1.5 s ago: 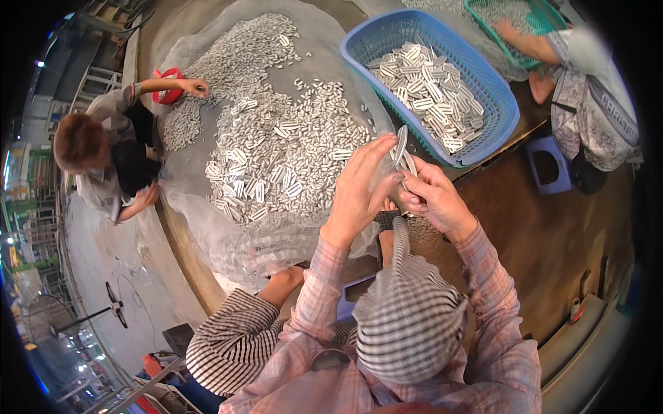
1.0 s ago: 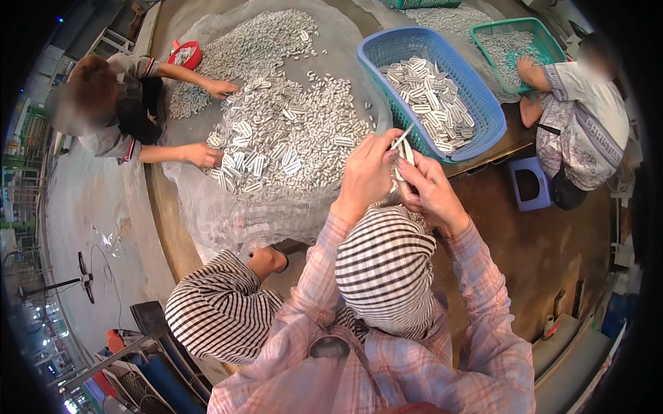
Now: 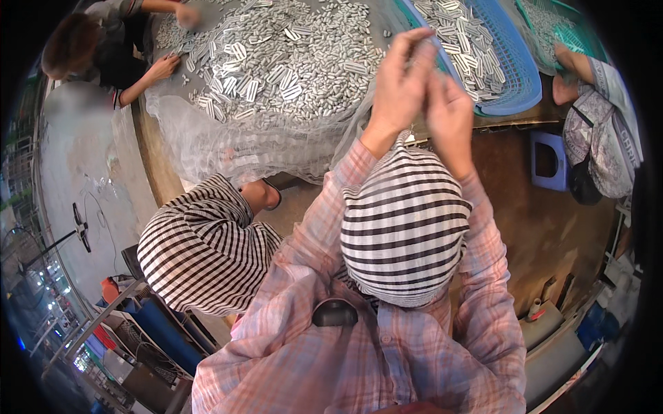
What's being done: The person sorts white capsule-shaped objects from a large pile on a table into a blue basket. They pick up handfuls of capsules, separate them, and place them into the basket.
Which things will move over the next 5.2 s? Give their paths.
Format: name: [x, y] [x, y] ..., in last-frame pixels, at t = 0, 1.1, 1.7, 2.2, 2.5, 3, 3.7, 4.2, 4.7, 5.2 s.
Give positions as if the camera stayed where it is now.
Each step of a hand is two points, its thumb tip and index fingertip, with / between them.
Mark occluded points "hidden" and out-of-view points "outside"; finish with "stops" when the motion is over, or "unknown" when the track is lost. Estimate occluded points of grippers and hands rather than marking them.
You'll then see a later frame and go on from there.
slotted metal buckle: hidden [425, 80] [443, 93] [316, 44] hidden hidden hidden hidden hidden hidden
slotted metal buckle: hidden [446, 94] [457, 105] [432, 109] [413, 91] hidden hidden hidden hidden hidden
bunch of slotted metal buckles: hidden hidden hidden hidden hidden hidden [371, 76] [382, 79] [318, 72] [389, 50]
left hand: [413, 49]/[418, 53] [439, 110]/[425, 55] [444, 118]/[440, 52] [346, 39]/[326, 43] [423, 109]/[425, 92] [290, 100]/[264, 86] [348, 83]/[334, 58] [309, 89]/[306, 86] [280, 73]/[282, 74] [317, 79]/[320, 83]
right hand: [433, 72]/[422, 81] [442, 83]/[433, 93] [449, 97]/[448, 111] [440, 102]/[427, 112] [441, 79]/[412, 86] [432, 46]/[433, 37] [373, 78]/[374, 70] [383, 67]/[381, 74] [322, 81]/[323, 59] [391, 36]/[381, 44]

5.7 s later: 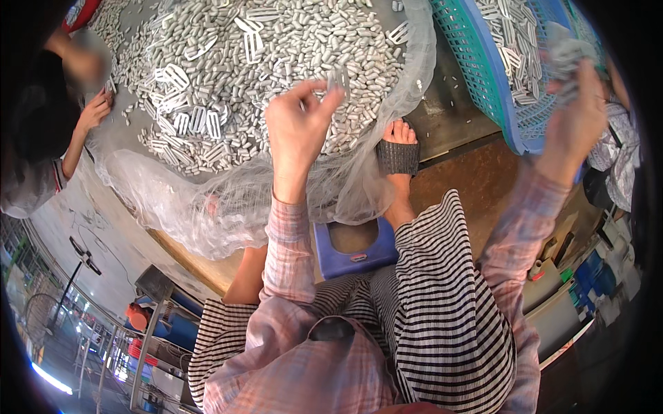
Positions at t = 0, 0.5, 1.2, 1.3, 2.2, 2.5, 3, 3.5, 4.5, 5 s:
slotted metal buckle: [338, 83] [386, 87] [453, 101] [451, 101] [446, 110] [422, 104] [424, 102] [423, 102] [420, 113] [426, 107]
slotted metal buckle: hidden hidden hidden hidden [418, 143] [431, 137] [439, 114] [432, 108] [452, 125] [440, 121]
left hand: [343, 94]/[331, 89] [388, 25]/[375, 20] [446, 115]/[440, 103] [445, 115]/[438, 104] [439, 115]/[436, 105] [416, 101]/[418, 93] [424, 98]/[420, 88] [422, 98]/[418, 89] [418, 113]/[422, 103] [423, 99]/[429, 91]
right hand: [569, 52]/[558, 42] [593, 121]/[603, 116] [460, 115]/[451, 104] [459, 114]/[449, 103] [424, 134]/[423, 123] [430, 134]/[425, 129] [437, 120]/[444, 119] [430, 130]/[440, 116] [449, 127]/[452, 126] [439, 128]/[445, 128]

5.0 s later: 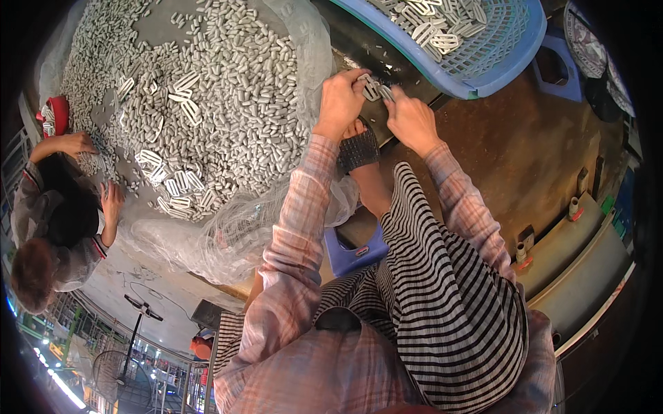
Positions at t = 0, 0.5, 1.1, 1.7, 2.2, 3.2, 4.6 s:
slotted metal buckle: [387, 94] hidden hidden hidden [363, 94] [363, 100] [365, 88]
slotted metal buckle: hidden hidden hidden hidden hidden [399, 106] [377, 93]
left hand: [362, 80]/[365, 69] [360, 80]/[361, 72] [364, 82]/[366, 75] [402, 2]/outside [367, 94]/[363, 79] [360, 99]/[362, 85] [366, 85]/[359, 80]
right hand: [389, 102]/[396, 99] [384, 104]/[385, 94] [383, 103]/[383, 90] [409, 93]/[408, 93] [427, 1]/outside [398, 108]/[396, 106] [385, 107]/[388, 101]

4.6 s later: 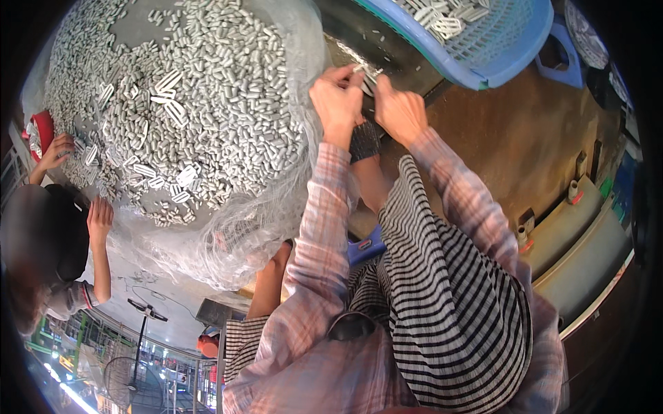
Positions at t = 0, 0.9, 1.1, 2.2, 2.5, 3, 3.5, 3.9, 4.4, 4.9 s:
slotted metal buckle: [362, 75] [367, 122] [338, 93] [374, 118] [375, 156] hidden hidden hidden hidden hidden
slotted metal buckle: [374, 80] [381, 140] [362, 103] [395, 134] [399, 166] [388, 177] [418, 123] [574, 27] hidden hidden
left hand: [362, 71]/[354, 66] [365, 118]/[367, 110] [342, 88]/[348, 79] [370, 138]/[366, 101] [359, 172]/[368, 146] [378, 143]/[380, 177] [400, 150]/[398, 105] [407, 113]/[420, 101] [324, 107]/[317, 88] outside
right hand: [383, 94]/[387, 87] [377, 159]/[377, 143] [366, 115]/[374, 110] [390, 145]/[374, 146] [393, 181]/[391, 190] [384, 179]/[373, 188] [436, 129]/[401, 128] unknown

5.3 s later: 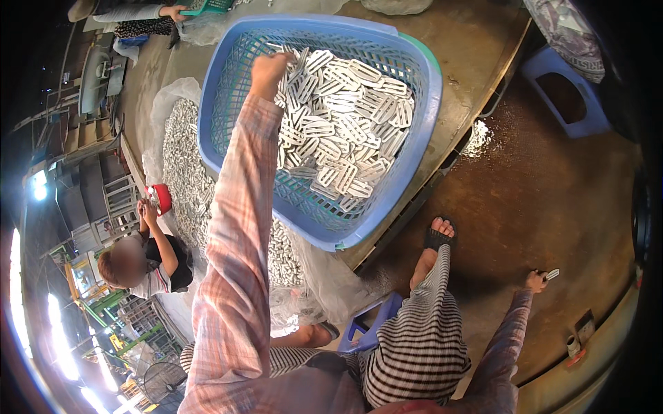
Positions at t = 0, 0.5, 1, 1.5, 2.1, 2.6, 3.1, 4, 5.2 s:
slotted metal buckle: [550, 275] [556, 286] [558, 287] [559, 212] [434, 253] [383, 215] [396, 202] [411, 193] [392, 202]
slotted metal buckle: hidden hidden hidden [247, 189] [320, 282] [318, 238] [352, 218] [339, 213] [351, 216]
left hand: [298, 43]/[300, 39] [374, 96]/[381, 84] [393, 101]/[388, 91] [235, 198]/[235, 185] [303, 271]/[316, 262] [313, 240]/[312, 227] [348, 213]/[345, 208] [342, 217]/[343, 208] [351, 214]/[349, 207]
right hand: [545, 280]/[556, 281] [551, 278]/[554, 283] [557, 281]/[559, 288] [550, 217]/[555, 207] [325, 338]/[323, 317] [333, 249]/[340, 243] [366, 224]/[373, 222] [369, 224]/[376, 216] [373, 232]/[369, 224]

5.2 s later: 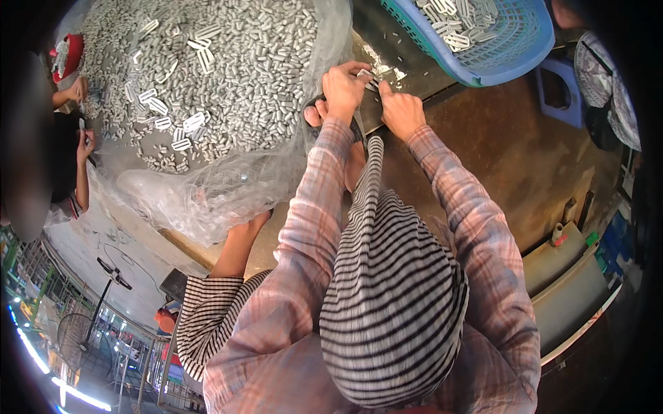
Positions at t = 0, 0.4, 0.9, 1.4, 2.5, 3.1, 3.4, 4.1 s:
slotted metal buckle: [377, 85] [409, 93] [476, 117] [603, 104] hidden hidden hidden hidden
slotted metal buckle: [366, 79] [367, 77] [369, 79] outside hidden hidden hidden hidden
handful of slotted metal buckles: hidden hidden hidden hidden [243, 73] [234, 90] [240, 92] [248, 92]
pair of slotted metal buckles: hidden hidden hidden hidden hidden hidden [307, 37] [321, 20]
left hand: [368, 77]/[365, 69] [367, 76]/[368, 70] [361, 73]/[355, 67] outside [245, 78]/[232, 75] [205, 90]/[225, 67] [235, 87]/[235, 73] [227, 91]/[241, 67]
right hand: [388, 101]/[387, 92] [389, 100]/[384, 86] [445, 104]/[450, 97] [596, 81]/[597, 85] outside [297, 12]/[288, 4] [325, 7]/[316, 4] [313, 21]/[312, 12]

